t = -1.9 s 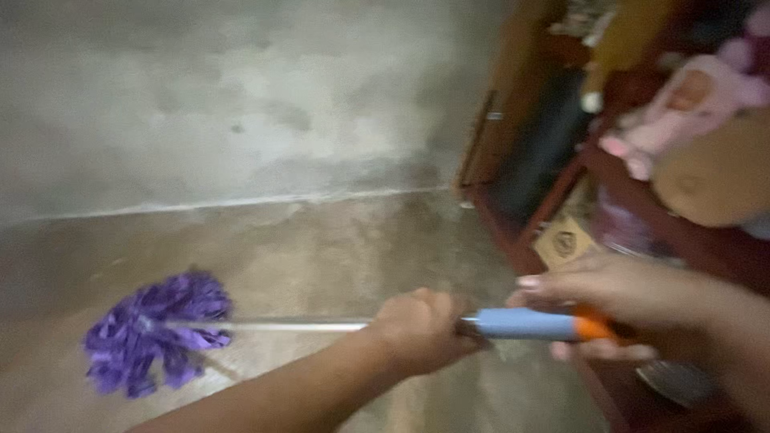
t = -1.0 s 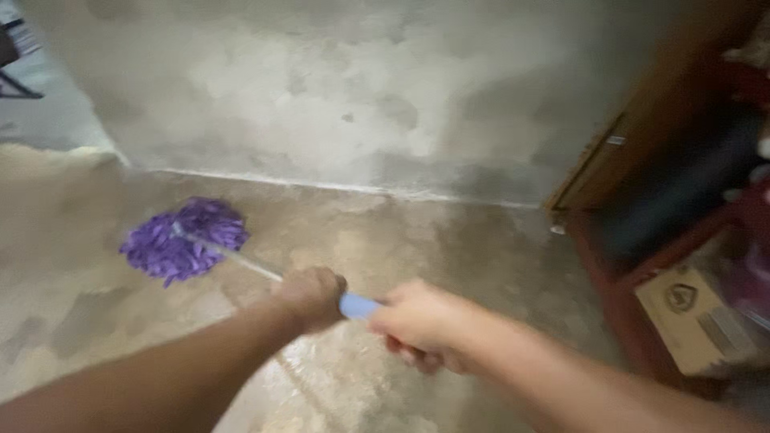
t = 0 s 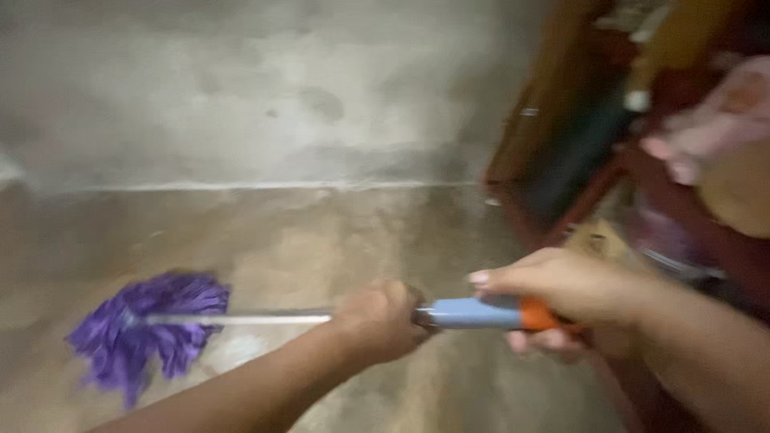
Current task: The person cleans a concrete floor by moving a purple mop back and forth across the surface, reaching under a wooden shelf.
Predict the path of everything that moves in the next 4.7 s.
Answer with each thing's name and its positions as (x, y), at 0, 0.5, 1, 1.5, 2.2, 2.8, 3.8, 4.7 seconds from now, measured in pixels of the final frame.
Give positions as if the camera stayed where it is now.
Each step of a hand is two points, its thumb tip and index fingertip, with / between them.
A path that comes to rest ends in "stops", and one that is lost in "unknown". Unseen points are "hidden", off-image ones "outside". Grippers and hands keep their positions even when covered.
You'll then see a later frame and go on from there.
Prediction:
purple mop with metal handle: (271, 318) (41, 281) (85, 318) outside outside (77, 400) outside (237, 420)
left hand: (438, 327)/(417, 321) (184, 307)/(176, 293) (247, 331)/(264, 322) outside (64, 367)/(88, 297) outside/(258, 421) outside outside
right hand: (479, 272)/(495, 314) (170, 292)/(189, 314) (272, 336)/(284, 357) outside (48, 324)/(41, 347) outside outside outside

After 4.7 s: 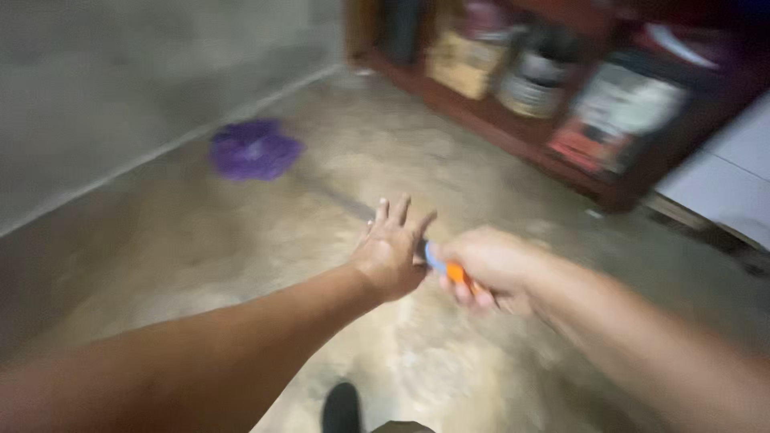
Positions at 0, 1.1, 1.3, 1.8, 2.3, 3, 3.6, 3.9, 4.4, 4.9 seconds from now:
purple mop with metal handle: (331, 194) (317, 172) (262, 134) (286, 178) (487, 361) (316, 212) (254, 173) (377, 227) (573, 303) (414, 149)
left hand: (422, 269)/(433, 209) (406, 230)/(400, 180) (331, 205)/(301, 141) (364, 238)/(369, 188) outside (426, 259)/(419, 236) (325, 194)/(328, 196) (436, 231)/(468, 244) (661, 330)/(701, 368) (463, 179)/(473, 201)
right hand: (434, 252)/(447, 281) (403, 190)/(413, 217) (323, 132)/(322, 149) (371, 224)/(381, 260) outside (435, 231)/(433, 263) (342, 206)/(364, 227) (581, 298)/(592, 332) outside (467, 192)/(463, 211)

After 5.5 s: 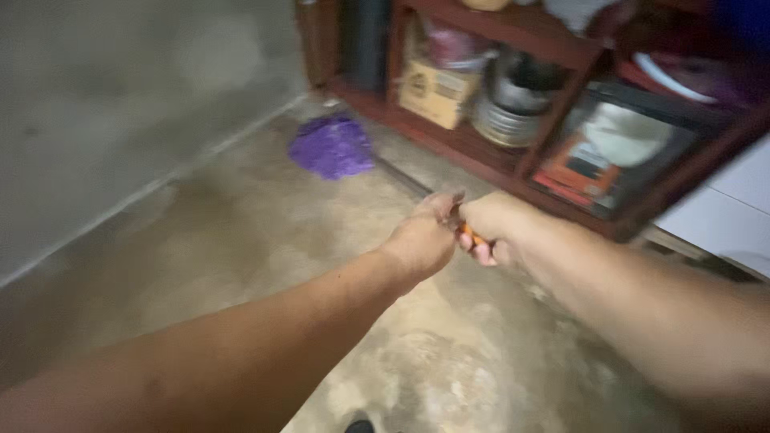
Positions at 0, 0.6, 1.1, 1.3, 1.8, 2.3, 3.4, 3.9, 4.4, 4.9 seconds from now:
purple mop with metal handle: (395, 174) (612, 180) (493, 102) (436, 75) (407, 64) (519, 113) (372, 91) (471, 114) (466, 106) (337, 90)
left hand: (455, 229)/(466, 192) outside (578, 157)/(580, 140) (494, 127)/(498, 94) (463, 119)/(458, 105) (685, 145)/(664, 131) (422, 130)/(416, 121) (594, 134)/(570, 131) (568, 113)/(552, 110) (390, 117)/(381, 106)
right hand: (456, 220)/(456, 230) outside (585, 133)/(591, 150) (494, 104)/(506, 119) (478, 95)/(486, 105) (743, 123)/(709, 130) (450, 100)/(456, 110) (653, 98)/(648, 113) (625, 80)/(635, 95) (426, 84)/(443, 88)

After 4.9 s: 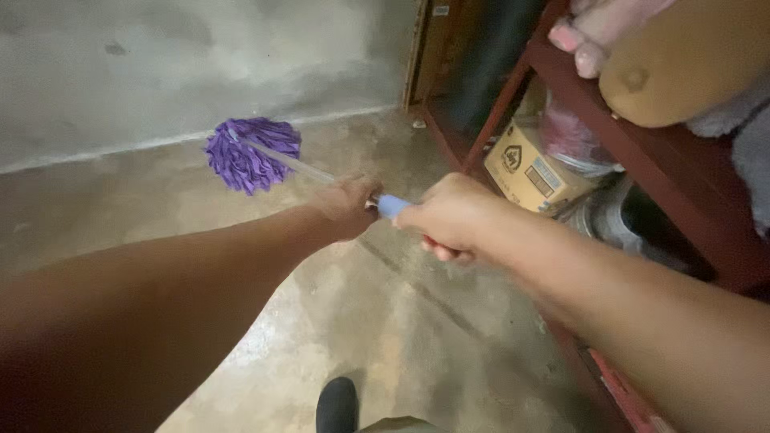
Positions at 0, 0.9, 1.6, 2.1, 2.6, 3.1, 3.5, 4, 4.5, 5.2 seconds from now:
purple mop with metal handle: (301, 167) (373, 196) (145, 140) (197, 151) (303, 158) (157, 198) (61, 254) (212, 200) (294, 180) (31, 324)
left hand: (379, 213)/(378, 192) (550, 211)/(523, 197) (262, 176)/(251, 162) (335, 150)/(322, 147) (446, 80)/(429, 66) (274, 171)/(257, 156) (189, 233)/(170, 229) (361, 141)/(341, 145) (448, 86)/(433, 86) (174, 275)/(160, 278)
right hand: (399, 224)/(421, 241) (628, 194)/(627, 204) (261, 158)/(284, 161) (359, 125)/(371, 132) (495, 28)/(490, 28) (286, 125)/(301, 126) (186, 215)/(208, 210) (381, 97)/(381, 105) (497, 26)/(487, 36) (163, 240)/(181, 251)

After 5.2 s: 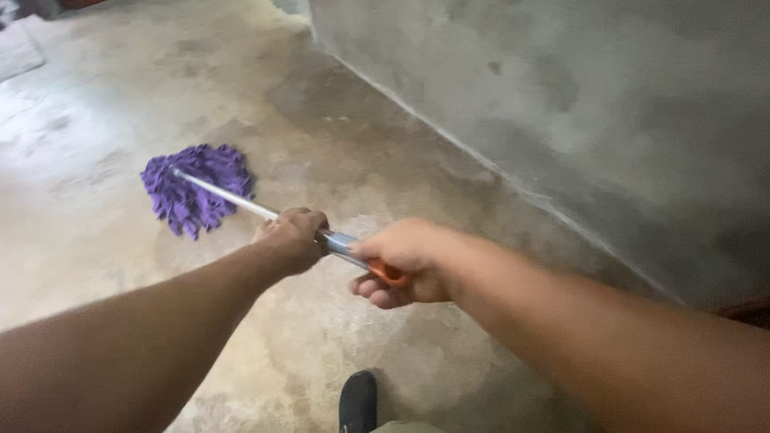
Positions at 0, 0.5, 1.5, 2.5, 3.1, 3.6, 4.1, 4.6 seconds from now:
purple mop with metal handle: (238, 201) (307, 223) (374, 190) (376, 207) (419, 253) (309, 145) (298, 118) (433, 178)
left hand: (333, 249)/(325, 237) (429, 264)/(426, 253) (460, 282)/(467, 242) (506, 317)/(506, 278) outside/(586, 383) (407, 227)/(396, 207) (377, 192)/(373, 173) (563, 257)/(563, 241)
right hand: (354, 247)/(353, 264) (491, 277)/(491, 291) (499, 278)/(508, 300) (516, 296)/(521, 335) (637, 401)/outside (402, 215)/(403, 227) (384, 179)/(370, 183) (690, 282)/(654, 273)

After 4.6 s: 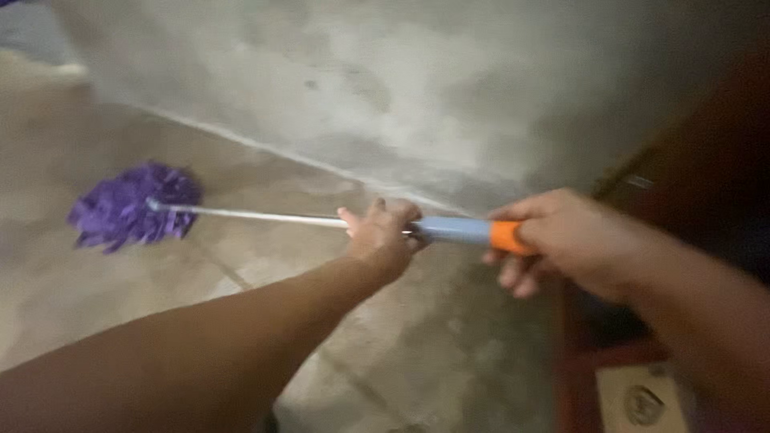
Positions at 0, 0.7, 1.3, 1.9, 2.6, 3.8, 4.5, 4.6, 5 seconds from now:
purple mop with metal handle: (271, 218) (318, 161) (175, 85) (292, 105) (328, 118) (211, 86) (326, 132) (297, 121) (135, 97)
left hand: (425, 243)/(420, 227) (431, 205)/(426, 188) (272, 134)/(272, 112) (428, 150)/(427, 137) (453, 158)/(446, 153) (332, 138)/(315, 127) (490, 151)/(478, 144) (448, 143)/(440, 133) (273, 136)/(258, 123)
right hand: (513, 231)/(490, 231) (460, 194)/(471, 200) (247, 109)/(261, 131) (437, 119)/(443, 144) (464, 140)/(471, 158) (323, 121)/(335, 135) (507, 132)/(509, 148) (464, 124)/(464, 137) (251, 126)/(273, 135)

